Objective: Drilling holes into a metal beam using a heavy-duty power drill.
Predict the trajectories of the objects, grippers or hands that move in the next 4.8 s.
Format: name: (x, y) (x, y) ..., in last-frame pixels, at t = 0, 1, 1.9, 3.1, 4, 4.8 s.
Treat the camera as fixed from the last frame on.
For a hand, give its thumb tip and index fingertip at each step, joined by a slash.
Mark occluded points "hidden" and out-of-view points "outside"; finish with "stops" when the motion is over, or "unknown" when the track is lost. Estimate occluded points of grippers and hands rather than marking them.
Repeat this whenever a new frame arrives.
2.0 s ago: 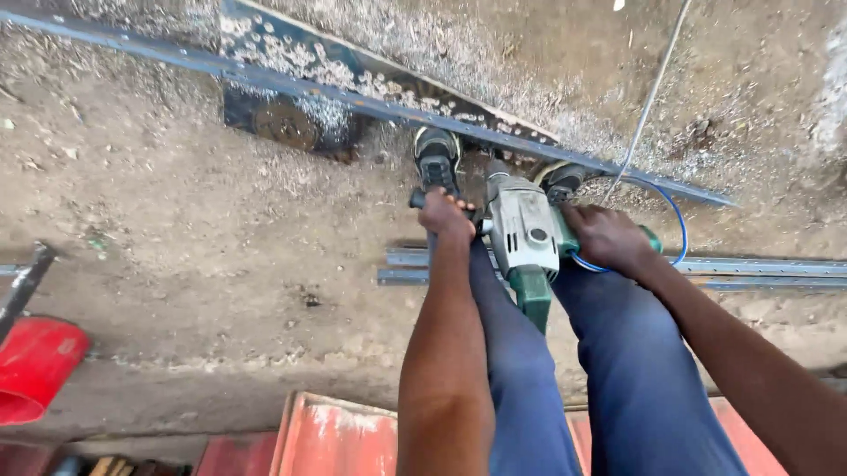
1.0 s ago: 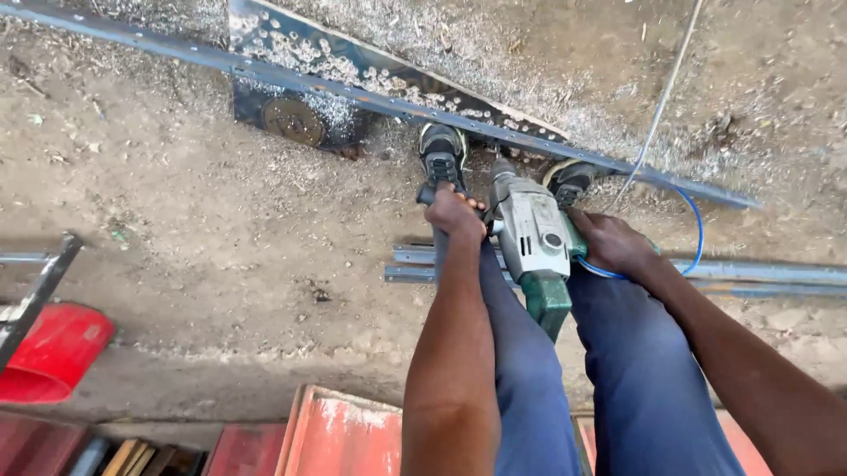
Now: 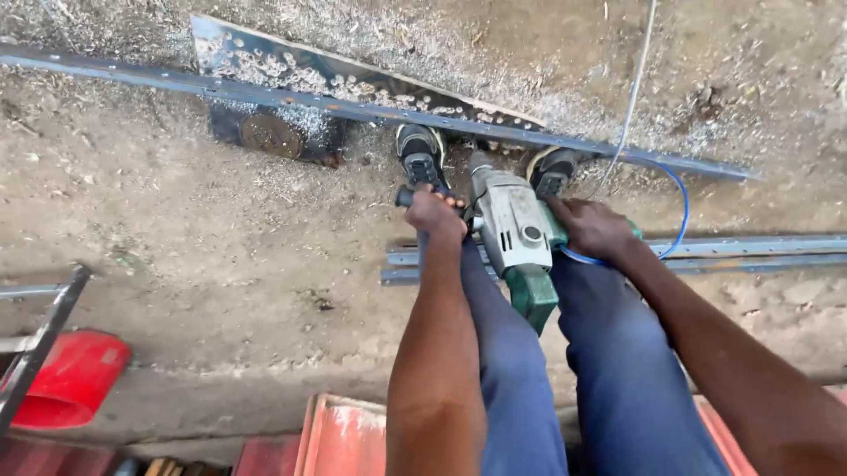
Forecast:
grey and green power drill: (513, 230) (512, 253) (580, 289) (449, 265) (393, 250) (384, 248)
long blue perforated metal beam: (371, 112) (371, 112) (371, 112) (419, 80) (372, 66) (375, 73)
left hand: (424, 192)/(430, 197) (438, 192)/(435, 201) (512, 252)/(506, 259) (429, 261)/(429, 278) (377, 254)/(378, 272) (370, 246)/(369, 265)
right hand: (564, 247)/(550, 200) (557, 264)/(548, 224) (608, 278)/(591, 243) (574, 134)/(591, 134) (390, 91)/(398, 91) (533, 143)/(546, 128)

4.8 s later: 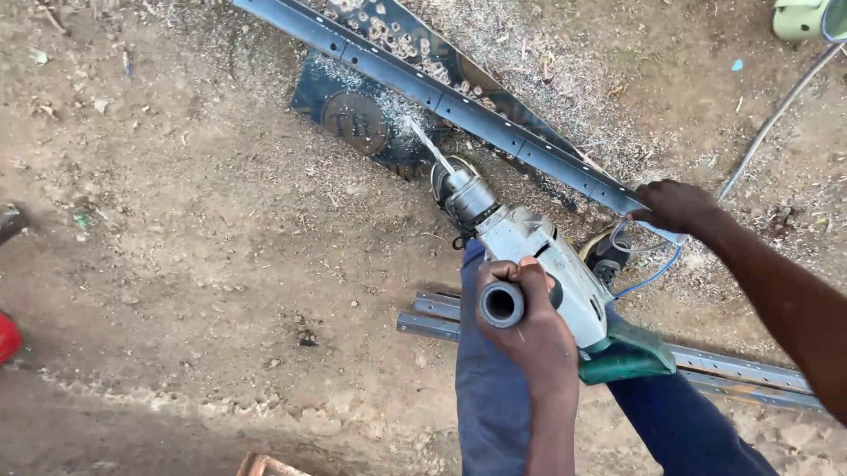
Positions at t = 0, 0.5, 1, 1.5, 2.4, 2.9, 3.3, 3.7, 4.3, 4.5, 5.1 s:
grey and green power drill: (556, 271) (545, 247) (565, 254) (523, 258) (536, 276) (560, 296) (609, 282) (616, 291) (597, 285) (609, 281) (676, 304)
long blue perforated metal beam: (447, 106) (411, 84) (371, 72) (427, 97) (413, 99) (412, 98) (351, 64) (397, 83) (406, 84) (351, 44) (351, 44)
left hand: (528, 265)/(526, 290) (525, 255)/(526, 275) (527, 252)/(524, 274) (503, 254)/(518, 287) (518, 277)/(525, 312) (528, 277)/(540, 306) (568, 271)/(579, 301) (574, 273)/(581, 301) (560, 269)/(568, 300) (571, 265)/(572, 293) (592, 273)/(588, 288)
right hand: (630, 210)/(641, 200) (625, 199)/(632, 197) (559, 168)/(578, 170) (571, 173)/(578, 173) (572, 177)/(579, 176) (570, 169)/(575, 163) (596, 197)/(597, 187) (606, 193)/(609, 194) (605, 185)/(606, 182) (631, 171)/(632, 162) (638, 300)/(642, 249)

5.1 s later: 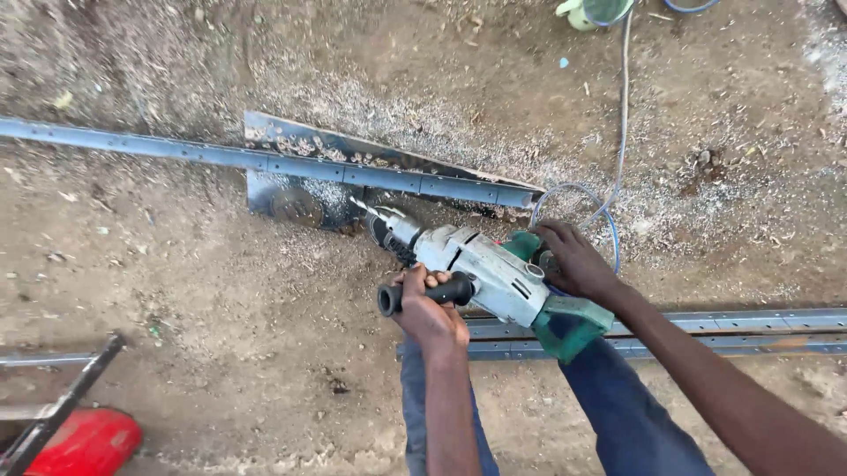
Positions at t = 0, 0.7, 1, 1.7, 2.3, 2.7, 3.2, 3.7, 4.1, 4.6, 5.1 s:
grey and green power drill: (492, 275) (562, 296) (550, 317) (529, 276) (542, 267) (538, 267) (519, 270) (525, 269) (519, 270) (511, 266) (505, 259)
left hand: (419, 270)/(412, 282) (474, 277)/(467, 286) (455, 258)/(449, 268) (433, 224)/(439, 237) (452, 215)/(452, 228) (456, 216)/(454, 228) (414, 227)/(423, 237) (419, 235)/(427, 244) (421, 236)/(428, 243) (419, 236)/(426, 241) (426, 229)/(431, 232)
right hand: (547, 277)/(531, 232) (600, 307)/(571, 265) (605, 323)/(578, 300) (601, 312)/(581, 279) (600, 291)/(581, 259) (594, 294)/(582, 258) (574, 285)/(558, 242) (574, 291)/(560, 248) (573, 286)/(554, 243) (566, 286)/(552, 241) (562, 281)/(549, 237)

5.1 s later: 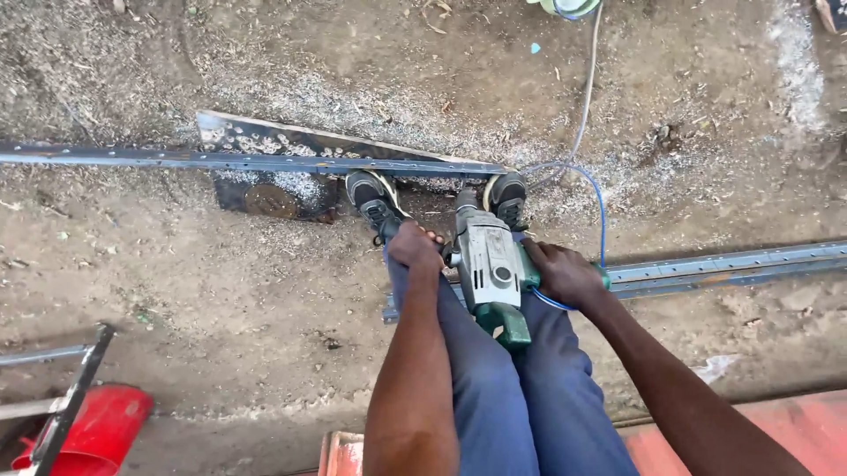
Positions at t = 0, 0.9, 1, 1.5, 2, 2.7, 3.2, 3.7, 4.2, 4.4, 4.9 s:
grey and green power drill: (488, 260) (491, 252) (492, 259) (490, 256) (497, 256) (492, 258) (498, 256) (495, 252) (497, 243) (489, 243) (494, 251)
left hand: (414, 229)/(419, 233) (412, 225)/(419, 229) (413, 225)/(420, 229) (415, 227)/(422, 229) (416, 217)/(433, 223) (431, 238)/(430, 232) (436, 232)/(433, 225) (434, 234)/(448, 233) (436, 229)/(420, 231) (416, 229)/(427, 229) (406, 233)/(414, 228)

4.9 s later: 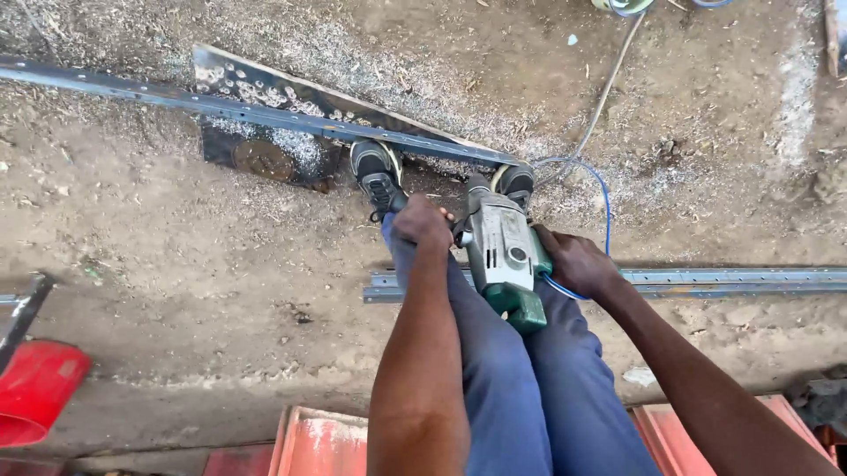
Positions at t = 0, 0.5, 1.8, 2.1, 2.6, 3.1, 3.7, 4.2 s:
grey and green power drill: (502, 243) (503, 235) (505, 243) (511, 236) (512, 233) (507, 262) (635, 267) (694, 115)
left hand: (412, 214)/(420, 210) (411, 208)/(422, 206) (425, 215)/(435, 211) (431, 207)/(433, 208) (440, 216)/(437, 215) (428, 212)/(426, 214) (575, 187)/(570, 188) outside
right hand: (547, 271)/(538, 227) (550, 265)/(537, 222) (547, 270)/(537, 225) (548, 268)/(539, 223) (565, 231)/(547, 190) (565, 272)/(543, 227) (648, 277)/(658, 237) (688, 159)/(709, 120)

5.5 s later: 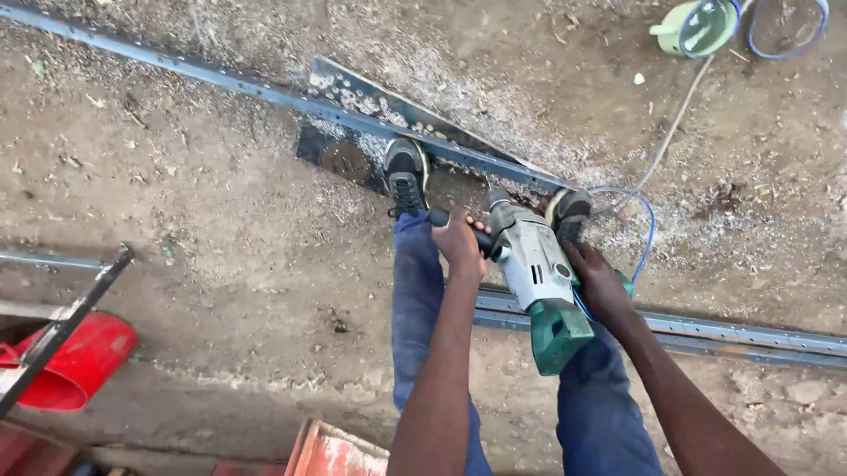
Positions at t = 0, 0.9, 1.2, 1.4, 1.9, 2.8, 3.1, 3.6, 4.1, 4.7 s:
grey and green power drill: (533, 262) (512, 258) (516, 254) (509, 252) (509, 251) (493, 260) (504, 267) (508, 248) (510, 244) (510, 238)
left hand: (466, 212)/(463, 216) (445, 203)/(446, 207) (447, 204)/(448, 210) (444, 202)/(444, 208) (438, 207)/(440, 210) (433, 209)/(433, 213) (417, 199)/(432, 194) (430, 229)/(447, 223) (434, 223)/(450, 218) (434, 218)/(447, 214)
right hand: (581, 281)/(561, 243) (556, 276)/(544, 238) (556, 277)/(547, 240) (552, 274)/(541, 234) (557, 274)/(543, 234) (534, 285)/(530, 238) (543, 276)/(532, 234) (542, 267)/(540, 226) (547, 263)/(545, 222) (550, 257)/(546, 217)

